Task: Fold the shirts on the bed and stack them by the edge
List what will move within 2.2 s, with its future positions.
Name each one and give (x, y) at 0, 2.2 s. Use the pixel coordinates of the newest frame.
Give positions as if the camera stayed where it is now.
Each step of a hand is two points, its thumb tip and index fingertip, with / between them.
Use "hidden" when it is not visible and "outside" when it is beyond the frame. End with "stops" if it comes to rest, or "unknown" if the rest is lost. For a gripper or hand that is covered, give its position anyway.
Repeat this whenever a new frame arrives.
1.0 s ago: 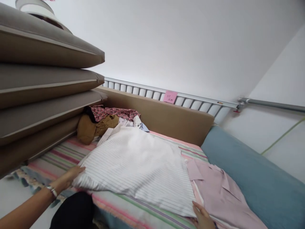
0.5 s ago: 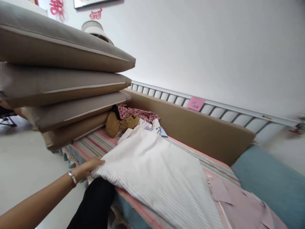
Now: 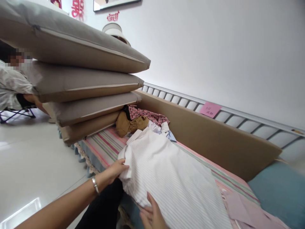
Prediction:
left hand: (130, 168)/(131, 165) (129, 140)/(128, 139)
right hand: (144, 208)/(147, 193) (165, 198)/(165, 191)

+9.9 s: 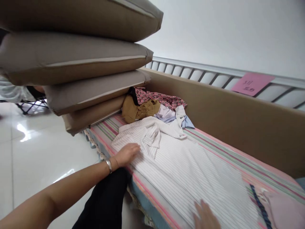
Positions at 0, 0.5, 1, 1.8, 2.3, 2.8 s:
white pinstriped shirt: (179, 172) (183, 173) (178, 165) (162, 160) (175, 168) (179, 176)
left hand: (137, 153)/(140, 147) (124, 151)/(128, 142) (124, 151)/(128, 142) (124, 151)/(128, 142) (124, 150)/(128, 143) (124, 149)/(127, 142)

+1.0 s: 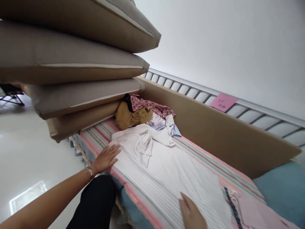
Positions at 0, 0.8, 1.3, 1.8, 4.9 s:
white pinstriped shirt: (169, 173) (155, 168) (169, 177) (171, 184) (155, 150)
left hand: (117, 160)/(121, 150) (117, 160)/(121, 150) (117, 159)/(121, 151) (116, 157)/(119, 149) (157, 158)/(157, 152)

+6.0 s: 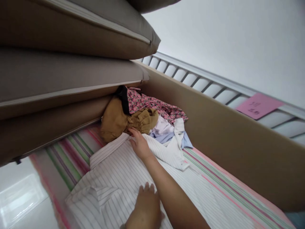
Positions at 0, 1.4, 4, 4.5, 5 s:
white pinstriped shirt: (164, 188) (177, 204) (171, 226) (147, 197) (130, 196)
left hand: (164, 215)/(162, 187) (177, 202)/(176, 192) outside outside outside
right hand: (133, 139)/(130, 129) (196, 191)/(190, 194) outside (148, 144)/(149, 143) unknown

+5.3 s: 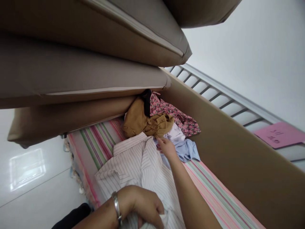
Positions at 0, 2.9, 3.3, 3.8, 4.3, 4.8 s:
white pinstriped shirt: (155, 188) (173, 225) outside outside outside outside
left hand: outside/(154, 225) (156, 146)/(154, 140) (122, 214)/(128, 200) (118, 218)/(127, 205) (122, 221)/(129, 209) (123, 219)/(131, 206)

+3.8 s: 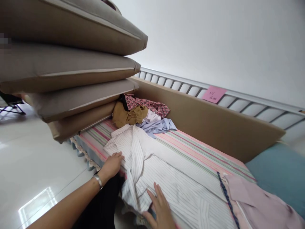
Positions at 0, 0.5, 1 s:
white pinstriped shirt: (164, 178) (162, 176) (161, 168)
right hand: (147, 211)/(147, 191) (152, 202)/(146, 197) (163, 164)/(159, 163)

